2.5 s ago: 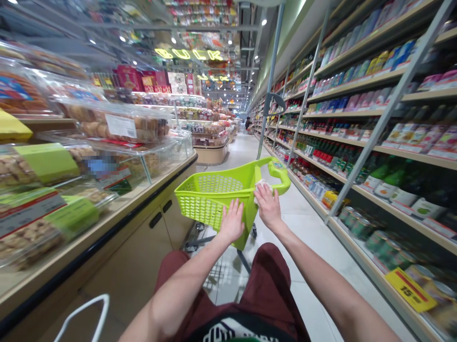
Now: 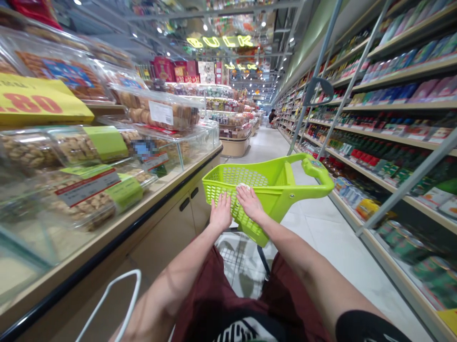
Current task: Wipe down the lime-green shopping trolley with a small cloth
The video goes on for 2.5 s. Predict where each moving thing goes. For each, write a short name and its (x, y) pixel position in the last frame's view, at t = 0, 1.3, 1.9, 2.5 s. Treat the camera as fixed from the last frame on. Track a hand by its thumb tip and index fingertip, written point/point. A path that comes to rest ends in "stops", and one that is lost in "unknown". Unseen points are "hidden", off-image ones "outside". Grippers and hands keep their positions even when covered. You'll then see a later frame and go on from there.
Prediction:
small white cloth: (241, 188) (218, 194) (209, 196) (213, 193)
left hand: (228, 214)/(230, 197) (213, 210)/(213, 196) (198, 214)/(195, 200) (202, 208)/(200, 194)
right hand: (241, 202)/(235, 196) (219, 204)/(215, 200) (208, 205)/(206, 203) (214, 203)/(210, 201)

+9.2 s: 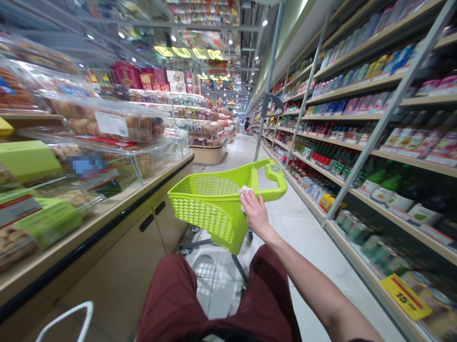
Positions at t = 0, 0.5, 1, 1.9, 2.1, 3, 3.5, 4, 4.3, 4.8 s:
small white cloth: (245, 192) (259, 184) (267, 178) (276, 179) (273, 180) (249, 188) (263, 184) (261, 191) (250, 204) (248, 203)
right hand: (247, 208)/(239, 200) (260, 194)/(255, 185) (265, 190)/(260, 180) (275, 190)/(269, 180) (273, 190)/(269, 181) (251, 203)/(244, 195) (265, 199)/(257, 189) (262, 204)/(257, 193) (256, 221)/(246, 213) (254, 219)/(244, 211)

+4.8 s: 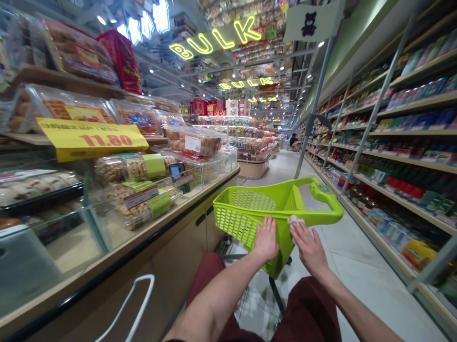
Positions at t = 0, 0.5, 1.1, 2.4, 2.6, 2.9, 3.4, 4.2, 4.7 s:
small white cloth: (294, 221) (301, 211) (295, 211) (265, 221) (261, 205) (254, 219) (246, 217) (232, 212) (220, 205)
left hand: (278, 243)/(274, 219) (276, 243)/(271, 220) (271, 241)/(267, 219) (258, 238)/(254, 218) (253, 235)/(249, 216) (248, 233)/(244, 214) (240, 232)/(237, 214) (227, 226)/(224, 212) (214, 222)/(212, 208)
right hand: (300, 240)/(290, 229) (305, 229)/(296, 218) (298, 231)/(288, 220) (269, 235)/(260, 227) (263, 224)/(256, 215) (258, 231)/(251, 225) (247, 230)/(241, 225) (232, 224)/(228, 220) (220, 217)/(216, 213)

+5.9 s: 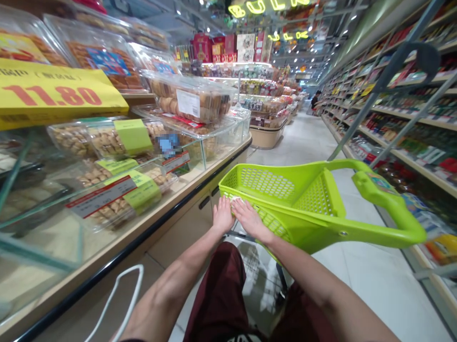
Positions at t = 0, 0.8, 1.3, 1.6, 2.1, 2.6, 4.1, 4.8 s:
small white cloth: (235, 202) (260, 206) (344, 199) (423, 205) (336, 191) (338, 198) (265, 191) (243, 184)
left hand: (232, 215)/(228, 198) (250, 216)/(250, 195) (258, 210)/(261, 192) (263, 211)/(265, 191) (265, 211)/(265, 191) (341, 201)/(334, 193) (263, 196)/(268, 188) (241, 191)/(246, 183)
right hand: (238, 214)/(231, 208) (267, 221)/(257, 211) (352, 217)/(340, 199) (418, 224)/(420, 196) (335, 205)/(328, 193) (336, 206)/(346, 183) (292, 203)/(287, 195) (289, 205)/(284, 197)

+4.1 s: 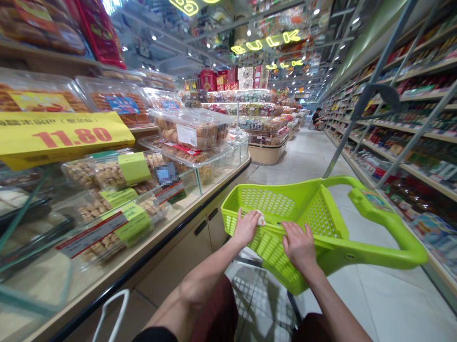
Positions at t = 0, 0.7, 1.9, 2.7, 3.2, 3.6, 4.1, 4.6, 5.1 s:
small white cloth: (260, 219) (238, 211) (242, 211) (249, 213) (264, 219) (266, 219) (274, 222) (269, 221) (264, 224)
left hand: (258, 224)/(263, 215) (236, 218)/(241, 210) (239, 219)/(245, 211) (247, 220)/(251, 211) (257, 225)/(262, 216) (260, 227)/(265, 217) (270, 231)/(275, 220) (265, 229)/(269, 219) (264, 238)/(262, 217)
right hand: (286, 234)/(282, 224) (283, 236)/(279, 226) (289, 238)/(285, 229) (289, 238)/(284, 229) (289, 238)/(285, 229) (289, 239)/(284, 228) (290, 239)/(285, 229) (291, 240)/(285, 229) (264, 230)/(263, 219)

